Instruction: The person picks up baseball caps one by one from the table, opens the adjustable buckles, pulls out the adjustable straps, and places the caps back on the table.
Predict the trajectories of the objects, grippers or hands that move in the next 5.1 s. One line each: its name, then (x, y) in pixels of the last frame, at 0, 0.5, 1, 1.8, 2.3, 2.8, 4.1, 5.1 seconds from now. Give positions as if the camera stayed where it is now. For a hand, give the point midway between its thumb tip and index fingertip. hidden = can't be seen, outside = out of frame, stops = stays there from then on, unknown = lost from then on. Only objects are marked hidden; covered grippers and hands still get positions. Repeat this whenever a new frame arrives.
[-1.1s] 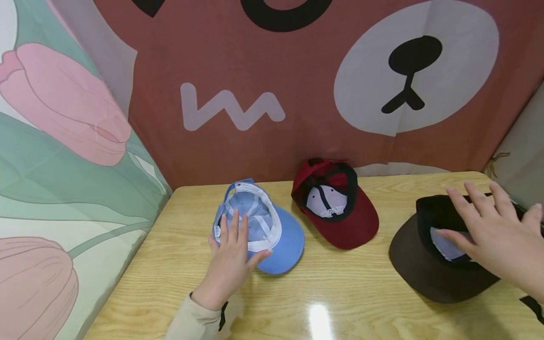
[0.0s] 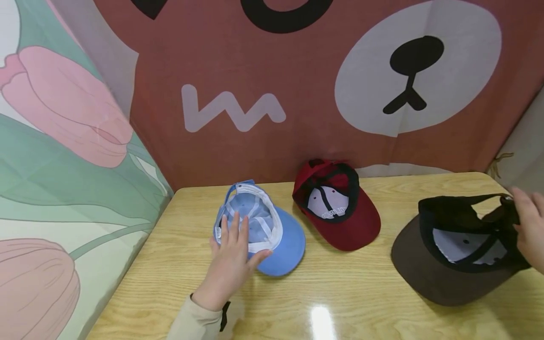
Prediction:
dark brown baseball cap: (461, 247) (462, 245) (466, 242) (447, 229) (414, 232) (381, 232) (352, 244) (352, 256)
right hand: (525, 203) (528, 198) (528, 178) (502, 155) (446, 165) (399, 177) (354, 194) (342, 205)

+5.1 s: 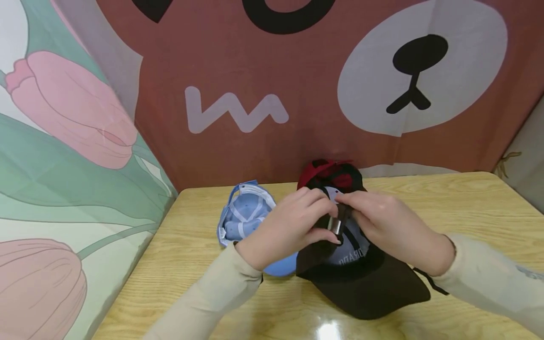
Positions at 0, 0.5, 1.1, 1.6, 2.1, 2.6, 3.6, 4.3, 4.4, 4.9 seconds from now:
dark brown baseball cap: (355, 257) (353, 264) (353, 260) (349, 258) (328, 253) (325, 255) (330, 256) (332, 259) stops
left hand: (339, 231) (335, 233) (324, 219) (322, 214) (323, 201) (327, 207) stops
right hand: (345, 206) (348, 204) (356, 207) (347, 208) (349, 206) (352, 207) (352, 211) stops

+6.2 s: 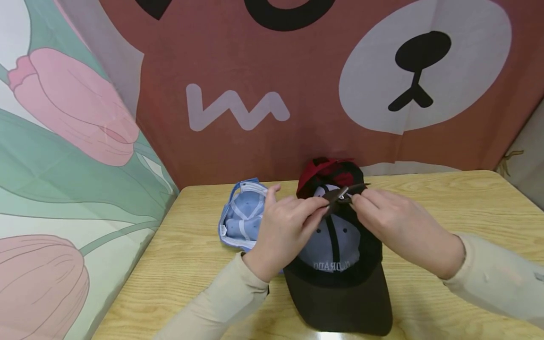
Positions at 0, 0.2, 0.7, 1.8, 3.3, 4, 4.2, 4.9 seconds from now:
dark brown baseball cap: (337, 260) (337, 260) (339, 246) (341, 234) (344, 239) stops
left hand: (330, 208) (329, 207) (325, 197) (325, 188) (324, 192) stops
right hand: (360, 210) (361, 209) (360, 198) (358, 186) stops

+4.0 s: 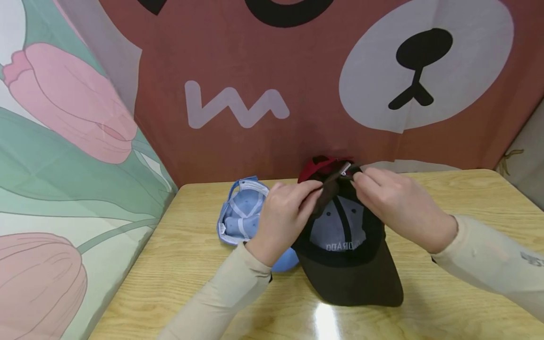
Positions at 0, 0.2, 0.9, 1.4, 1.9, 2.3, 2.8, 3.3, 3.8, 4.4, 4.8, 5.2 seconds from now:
left hand: (324, 190) (324, 191) (323, 193) (322, 194) (322, 195) (320, 196) (318, 196) (315, 199) (327, 219) (316, 219) (305, 219) (302, 223)

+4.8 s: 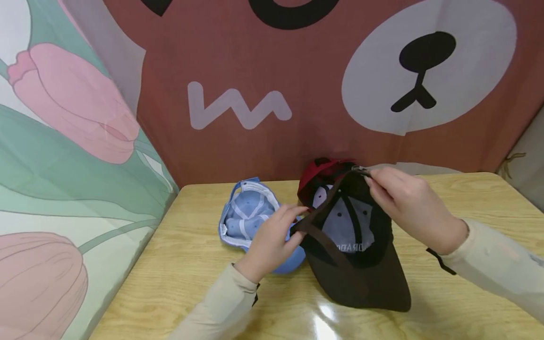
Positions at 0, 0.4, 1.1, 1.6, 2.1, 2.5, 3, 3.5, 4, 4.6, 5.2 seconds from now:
dark brown baseball cap: (350, 241) (351, 241) (349, 241) (338, 234) (323, 222) (320, 215) (322, 210) (321, 208) (320, 205) (324, 203) (332, 201)
left hand: (308, 220) (304, 224) (305, 238) (294, 233) (279, 223) (273, 223) (269, 223) (269, 221) (268, 220) (270, 219) (274, 219)
right hand: (371, 185) (374, 188) (373, 193) (370, 201) (369, 203) (372, 199) (378, 200) (374, 212) (376, 221) (373, 241) (373, 241)

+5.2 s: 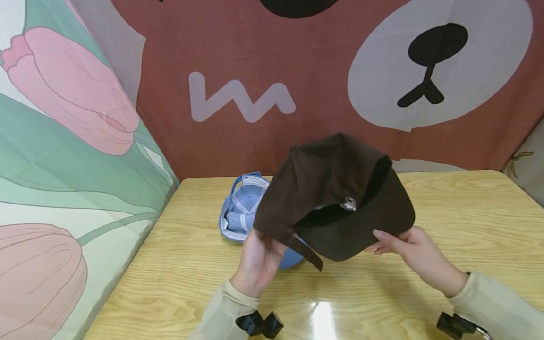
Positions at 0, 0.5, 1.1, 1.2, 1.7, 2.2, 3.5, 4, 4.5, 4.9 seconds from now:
dark brown baseball cap: (336, 196) (362, 195) (385, 193) (389, 193) (411, 191) (433, 192) (473, 195) hidden hidden hidden
left hand: (276, 214) (290, 210) (287, 214) (287, 214) (284, 219) (284, 222) stops
right hand: (376, 237) (402, 244) (420, 242) (423, 242) (443, 239) (462, 237) (528, 234) unknown

